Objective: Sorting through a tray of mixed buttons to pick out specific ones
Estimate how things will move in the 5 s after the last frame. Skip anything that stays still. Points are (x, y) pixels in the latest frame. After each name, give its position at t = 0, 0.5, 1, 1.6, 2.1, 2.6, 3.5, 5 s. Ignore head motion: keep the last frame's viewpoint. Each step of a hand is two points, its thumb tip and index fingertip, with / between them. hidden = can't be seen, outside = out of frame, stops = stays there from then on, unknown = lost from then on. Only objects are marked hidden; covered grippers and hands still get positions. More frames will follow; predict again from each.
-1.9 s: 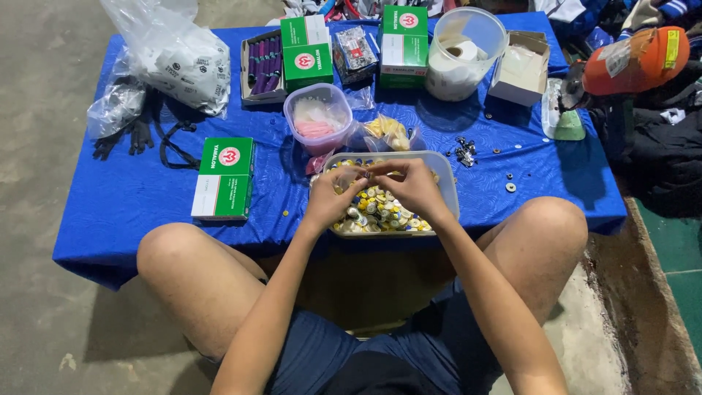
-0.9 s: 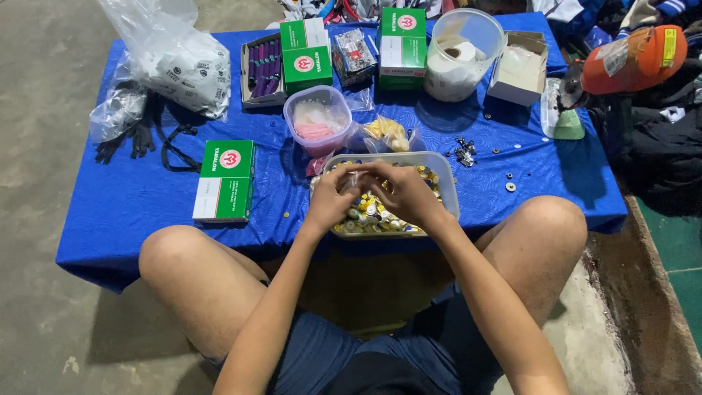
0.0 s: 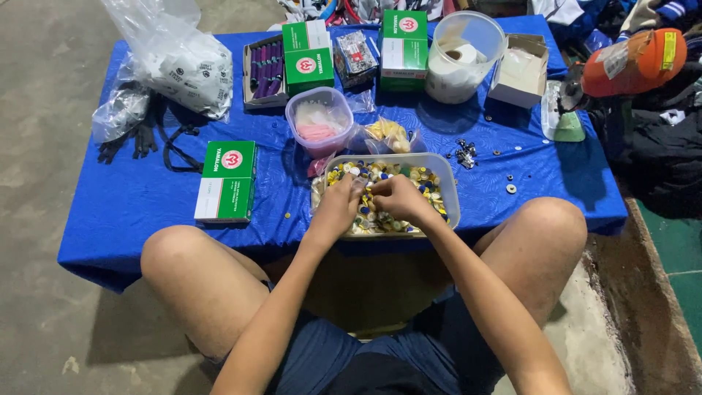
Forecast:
small clear plastic bag: (356, 187) (347, 182) (344, 182) (340, 179) (337, 178) (335, 176) (337, 178) (355, 193)
left hand: (360, 191)/(358, 185) (364, 188)/(363, 173) (367, 187)/(364, 171) (371, 187)/(361, 171) (359, 183)/(354, 166) (356, 175)/(353, 164) (354, 176)/(357, 169) (361, 196)/(360, 183)
right hand: (372, 202)/(362, 194) (373, 190)/(367, 182) (370, 188)/(370, 177) (383, 194)/(374, 187) (374, 207)/(371, 201) (371, 197)/(372, 194) (366, 188)/(365, 179) (374, 187)/(361, 174)

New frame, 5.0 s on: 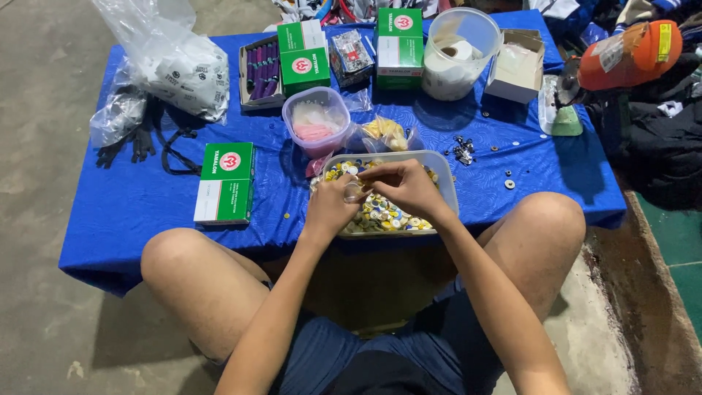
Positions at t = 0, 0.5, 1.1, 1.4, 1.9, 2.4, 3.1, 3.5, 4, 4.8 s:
small clear plastic bag: (353, 192) (352, 188) (321, 174) (318, 174) (347, 186) (354, 192) (345, 187) (342, 183) (340, 181) (354, 197)
left hand: (359, 195)/(358, 182) (368, 200)/(364, 180) (348, 165)/(332, 153) (340, 164)/(333, 159) (341, 193)/(346, 176) (349, 200)/(356, 189) (353, 196)/(360, 188) (362, 186)/(363, 182) (362, 184)/(363, 180) (345, 207)/(350, 200)
right hand: (371, 186)/(358, 173) (365, 175)/(352, 163) (357, 199)/(346, 193) (352, 203)/(340, 198) (364, 195)/(366, 199) (368, 199)/(365, 196) (366, 197)/(363, 186) (362, 191)/(363, 180) (365, 185)/(365, 179) (365, 213)/(368, 214)

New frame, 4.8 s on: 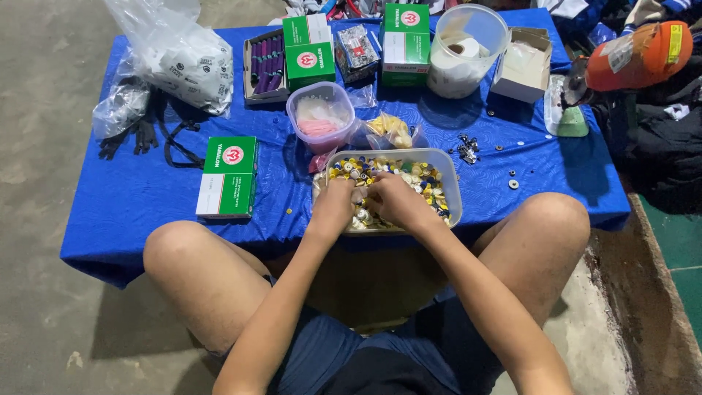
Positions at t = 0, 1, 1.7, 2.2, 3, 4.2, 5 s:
small clear plastic bag: (358, 194) (358, 194) (349, 184) (360, 186) (346, 178) (350, 177) (357, 182)
left hand: (348, 204)/(354, 196) (350, 207)/(359, 188) (344, 188)/(359, 180) (349, 192)/(361, 176) (365, 177)/(366, 169) (369, 182)/(373, 175) (368, 185)/(368, 174)
right hand: (369, 210)/(372, 211) (373, 208)/(372, 208) (373, 186)/(372, 183) (373, 193)/(369, 187) (372, 176)/(367, 168) (376, 165)/(363, 158) (393, 193)/(384, 191)

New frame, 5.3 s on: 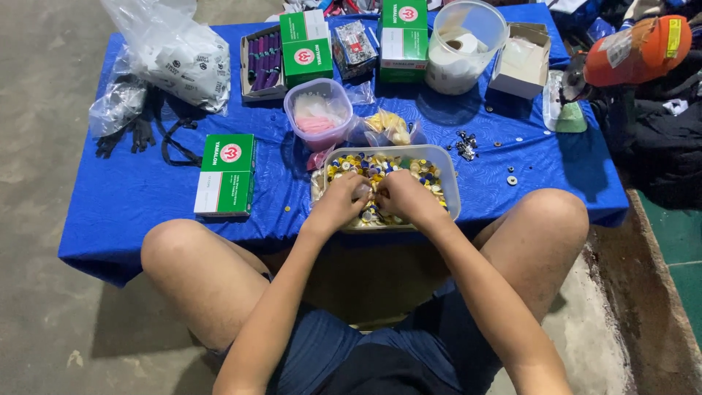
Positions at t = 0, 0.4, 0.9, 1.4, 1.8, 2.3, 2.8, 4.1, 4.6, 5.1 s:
small clear plastic bag: (361, 192) (357, 189) (359, 191) (359, 191) (358, 190) (359, 185) (359, 190) (347, 177) (362, 173) (366, 182)
left hand: (364, 199)/(371, 186) (362, 197)/(367, 185) (365, 195)/(368, 185) (364, 193)/(367, 184) (362, 188)/(365, 183) (365, 182)/(366, 176) (366, 190)/(365, 184) (372, 168)/(368, 172) (370, 168)/(373, 146) (381, 188)/(381, 160)
right hand: (383, 199)/(376, 198) (373, 192)/(366, 187) (380, 186)/(379, 180) (376, 188)/(371, 191) (375, 183)/(369, 181) (388, 181)/(381, 176) (381, 192)/(374, 194) (368, 172)/(366, 168) (382, 166)/(379, 160) (383, 174)/(377, 171)

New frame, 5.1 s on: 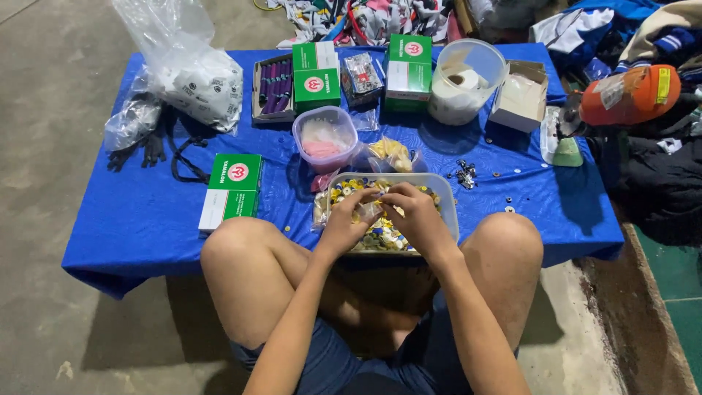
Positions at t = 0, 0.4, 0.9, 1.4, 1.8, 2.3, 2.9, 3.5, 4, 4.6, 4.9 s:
small clear plastic bag: (367, 210) (367, 210) (365, 208) (362, 202) (347, 198) (348, 198) (355, 203) (355, 208) (358, 206) stops
left hand: (382, 216)/(382, 189) (378, 213)/(384, 195) (379, 216)/(381, 196) (373, 201)/(375, 191) (359, 187)/(362, 191) (351, 186)/(356, 186) (371, 201)/(369, 184) (374, 206)/(375, 196) (372, 199)/(371, 188) (374, 208)/(375, 184) (380, 213)/(372, 184)
right hand: (384, 203)/(378, 200) (386, 205)/(378, 201) (384, 208)/(371, 198) (381, 195)/(374, 181) (389, 225)/(384, 220) (372, 214)/(364, 207) (377, 203)/(374, 193) (374, 205)/(372, 197) (384, 192)/(380, 185) (371, 200)/(365, 194) (389, 202)/(363, 182)

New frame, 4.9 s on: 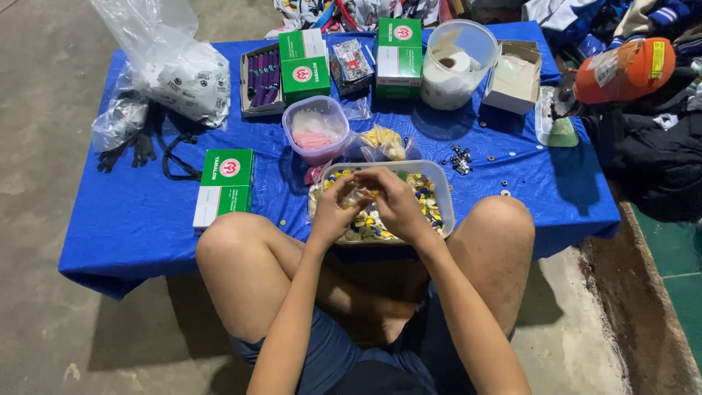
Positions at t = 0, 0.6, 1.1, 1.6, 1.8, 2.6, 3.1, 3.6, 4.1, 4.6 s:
small clear plastic bag: (354, 199) (336, 191) (343, 188) (344, 192) stops
left hand: (374, 201)/(365, 173) (340, 174)/(355, 180) (354, 183)/(352, 165) (364, 187)/(363, 177) (364, 187)/(363, 178) (359, 187)/(359, 180) (365, 191)/(363, 184) (364, 188)/(363, 184) (369, 198)/(364, 182) (366, 192)/(364, 179)
right hand: (382, 190)/(355, 171) (374, 194)/(372, 188) (359, 206)/(359, 198) (363, 191)/(357, 180) (367, 190)/(358, 181) (366, 191)/(365, 181) (365, 190)/(364, 180) (365, 191)/(362, 182) (367, 186)/(365, 180) (368, 185)/(366, 176)

